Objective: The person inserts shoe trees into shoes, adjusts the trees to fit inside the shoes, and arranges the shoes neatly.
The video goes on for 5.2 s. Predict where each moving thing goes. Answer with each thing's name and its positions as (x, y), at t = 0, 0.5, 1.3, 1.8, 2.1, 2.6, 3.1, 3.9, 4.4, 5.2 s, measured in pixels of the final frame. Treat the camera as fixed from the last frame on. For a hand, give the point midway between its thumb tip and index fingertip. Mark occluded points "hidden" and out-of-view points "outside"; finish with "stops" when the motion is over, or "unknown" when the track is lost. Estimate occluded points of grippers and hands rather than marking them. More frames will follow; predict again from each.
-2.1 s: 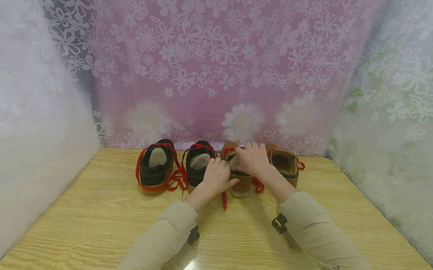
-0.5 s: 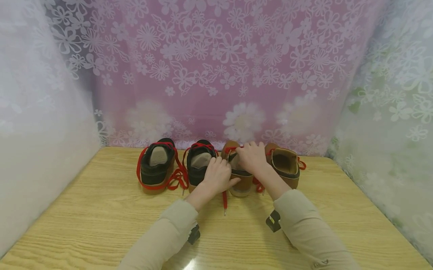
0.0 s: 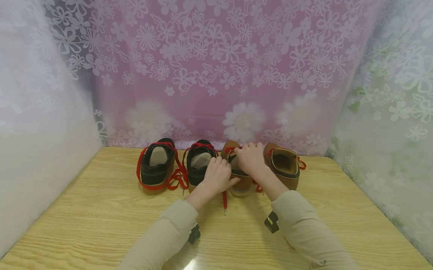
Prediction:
beige shoe tree: (296, 233) (296, 233) (296, 233) (296, 233) (296, 233) (296, 233) (296, 233) (296, 233) (296, 233) (298, 221)
left hand: (236, 176) (236, 176) (236, 177) (236, 177) (236, 177) (239, 177) (252, 177) (274, 185) (277, 185) (283, 177)
right hand: (242, 156) (241, 158) (239, 157) (240, 159) (239, 158) (250, 163) (267, 166) (290, 177) (294, 206) (301, 235)

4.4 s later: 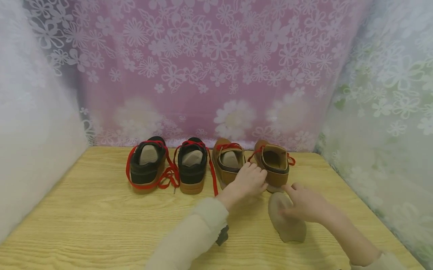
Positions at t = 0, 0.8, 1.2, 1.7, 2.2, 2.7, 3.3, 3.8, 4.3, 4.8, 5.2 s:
beige shoe tree: (286, 218) (284, 216) (284, 217) (284, 217) (283, 216) (283, 215) (283, 212) (285, 208) (287, 206) stops
left hand: (267, 181) (273, 174) stops
right hand: (284, 201) (290, 229) (291, 229) (293, 229) (289, 230) (286, 225) (290, 220) (294, 213) (299, 213) (302, 213) (300, 216)

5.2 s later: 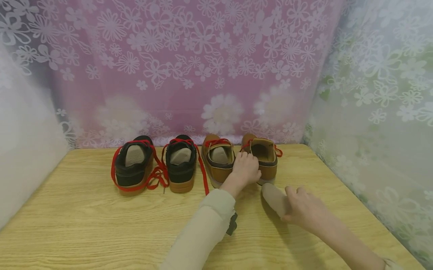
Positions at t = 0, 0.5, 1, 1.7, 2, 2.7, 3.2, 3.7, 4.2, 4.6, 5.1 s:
beige shoe tree: (277, 200) (278, 199) (277, 198) (284, 184) (289, 174) (287, 158) (276, 154) (273, 154) stops
right hand: (289, 208) (289, 201) (286, 198) (293, 188) (298, 177) (297, 161) (289, 154) (285, 153) stops

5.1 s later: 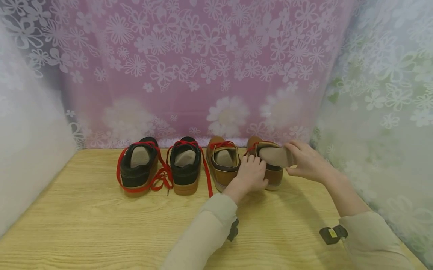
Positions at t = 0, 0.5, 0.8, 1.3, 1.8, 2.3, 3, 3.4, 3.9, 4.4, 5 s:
beige shoe tree: (276, 157) (272, 156) (271, 155) (270, 155) (268, 155) stops
right hand: (289, 156) (283, 155) (282, 155) (280, 154) (276, 153) (274, 153) (273, 152) stops

